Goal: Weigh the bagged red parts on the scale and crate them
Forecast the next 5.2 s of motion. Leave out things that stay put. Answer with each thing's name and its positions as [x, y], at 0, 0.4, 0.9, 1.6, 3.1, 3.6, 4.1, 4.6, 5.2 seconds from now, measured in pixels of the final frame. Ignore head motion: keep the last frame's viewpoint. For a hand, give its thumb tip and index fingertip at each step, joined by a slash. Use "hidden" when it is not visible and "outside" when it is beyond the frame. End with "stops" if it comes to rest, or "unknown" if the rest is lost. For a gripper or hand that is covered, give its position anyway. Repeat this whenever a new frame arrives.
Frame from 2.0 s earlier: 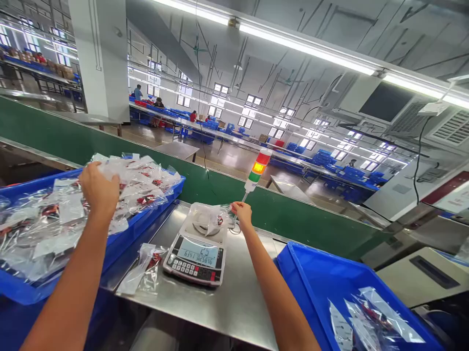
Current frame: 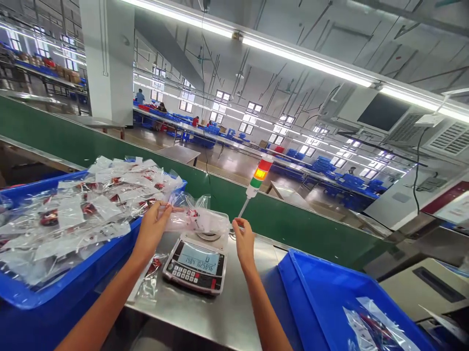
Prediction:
clear bag of red parts: [183, 210] [217, 279] [216, 317] [263, 284] [209, 224] [215, 214] [122, 185] hidden hidden
clear bag of red parts: [211, 222] [211, 223] [211, 223] [206, 221] outside [252, 245] [210, 223] [210, 223] [209, 204]
clear bag of red parts: hidden hidden hidden hidden hidden hidden [347, 318] [351, 334] [254, 225]
left hand: [175, 207]/[173, 210] [201, 254]/[201, 267] [210, 285]/[207, 301] [223, 226]/[225, 225] [209, 329]/[200, 330] [206, 203]/[208, 206] [129, 187]/[128, 188] [188, 231]/[189, 233] [203, 202]/[204, 204]
right hand: [233, 220]/[232, 221] [246, 263]/[238, 274] [231, 312]/[228, 305] [273, 280]/[266, 284] [222, 330]/[221, 328] [257, 240]/[257, 244] [262, 239]/[260, 237] outside [264, 230]/[261, 232]

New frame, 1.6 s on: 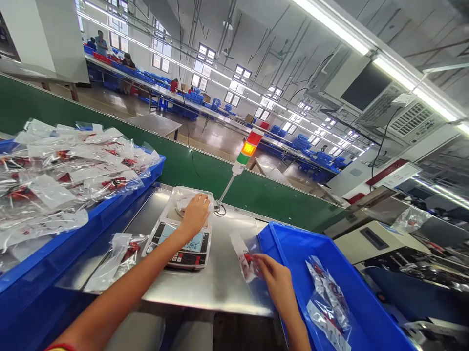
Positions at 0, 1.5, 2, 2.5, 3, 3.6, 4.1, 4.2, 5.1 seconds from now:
clear bag of red parts: [245, 259] [191, 206] [197, 195] [57, 163] hidden hidden hidden hidden hidden
clear bag of red parts: [188, 203] [192, 330] [237, 225] [192, 204] [192, 204] [190, 184] [74, 162] hidden hidden
clear bag of red parts: hidden hidden hidden [315, 279] [310, 283] [239, 206] [192, 203] stops
left hand: [206, 206]/[208, 205] [193, 307]/[183, 310] [186, 183]/[189, 186] [69, 165]/[71, 167] [165, 216]/[167, 217] [183, 182]/[185, 184] [81, 160]/[81, 155] [97, 170]/[100, 167] [187, 213]/[188, 212]
right hand: [255, 255]/[248, 258] [205, 308]/[205, 303] [242, 221]/[241, 224] [246, 217]/[243, 215] [310, 299]/[304, 299] [249, 209]/[246, 211] [270, 223]/[267, 221] [284, 235]/[288, 233] [300, 276]/[308, 272]

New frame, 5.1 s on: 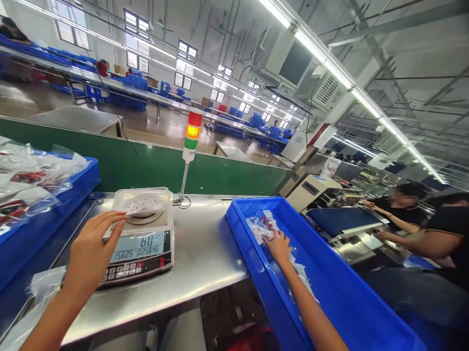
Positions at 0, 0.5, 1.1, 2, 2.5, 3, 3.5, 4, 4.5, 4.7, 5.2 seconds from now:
clear bag of red parts: [143, 207] [147, 208] [121, 180] hidden hidden hidden hidden hidden hidden hidden hidden
clear bag of red parts: [262, 229] [262, 232] [175, 184] [138, 210] [142, 208] [139, 199] outside hidden hidden hidden hidden
clear bag of red parts: hidden hidden [262, 242] [268, 241] [228, 195] [162, 178] [129, 212] [129, 212] [139, 210] [139, 209] outside
clear bag of red parts: hidden hidden hidden hidden hidden [277, 259] [277, 259] [280, 255] [273, 214] [217, 194] [142, 207]
left hand: [124, 223]/[129, 220] [141, 215]/[145, 212] [91, 174]/[92, 175] [122, 217]/[130, 216] [144, 208]/[149, 207] [122, 196]/[124, 198] outside [91, 225]/[101, 225] [136, 220]/[143, 215] [149, 212]/[152, 213] outside
right hand: [265, 239]/[271, 233] [260, 227]/[260, 227] [190, 180]/[187, 184] [273, 247]/[269, 243] [241, 201]/[237, 197] [178, 178]/[172, 175] [215, 196]/[213, 192] [275, 251]/[272, 255] [286, 212]/[285, 213] [237, 184]/[238, 188] [170, 199]/[164, 199]

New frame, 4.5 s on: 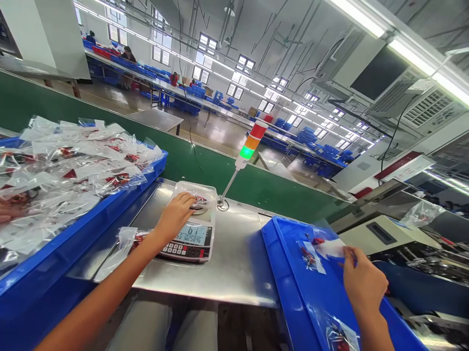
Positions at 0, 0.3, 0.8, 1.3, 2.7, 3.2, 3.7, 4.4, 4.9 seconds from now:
clear bag of red parts: [197, 200] [196, 199] [40, 144] hidden hidden hidden hidden hidden hidden
clear bag of red parts: [328, 246] [274, 206] [198, 198] [199, 199] [199, 199] [201, 200] [114, 150] hidden hidden
clear bag of red parts: [310, 256] [310, 256] [310, 256] [310, 256] [339, 313] [313, 237] [208, 196] [206, 200] [174, 164]
clear bag of red parts: [341, 335] [341, 335] [341, 335] [341, 335] [341, 335] [308, 236] [208, 181] [276, 244] [220, 192]
left hand: [192, 208]/[198, 205] [202, 204]/[204, 205] [35, 142]/[27, 139] [171, 199]/[174, 196] unknown
right hand: [346, 249]/[341, 250] [296, 201]/[292, 205] [222, 197]/[216, 196] [308, 275]/[314, 276] [332, 339]/[334, 320] [304, 242]/[311, 235] [209, 190]/[213, 183] [273, 248]/[274, 244] [224, 202]/[222, 193]

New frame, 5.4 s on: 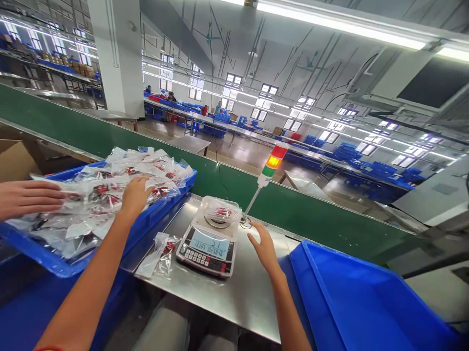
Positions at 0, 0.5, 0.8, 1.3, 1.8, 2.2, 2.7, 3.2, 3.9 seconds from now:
clear bag of red parts: [220, 212] [220, 212] [221, 214] [209, 192] hidden hidden hidden hidden hidden
clear bag of red parts: [160, 254] [165, 253] [160, 253] [160, 246] [222, 213] [218, 211] stops
left hand: [154, 184]/[153, 180] [169, 250]/[164, 237] [155, 257]/[155, 251] [152, 255]/[156, 251] [215, 204]/[217, 205] [188, 207]/[194, 202] [177, 223]/[180, 216] stops
right hand: [249, 234]/[247, 225] [258, 248]/[257, 240] [229, 217]/[230, 209] [218, 187]/[215, 188] [245, 181]/[241, 179] [264, 236]/[261, 230] [260, 256]/[259, 247] [262, 260]/[261, 251] [262, 261]/[261, 252]

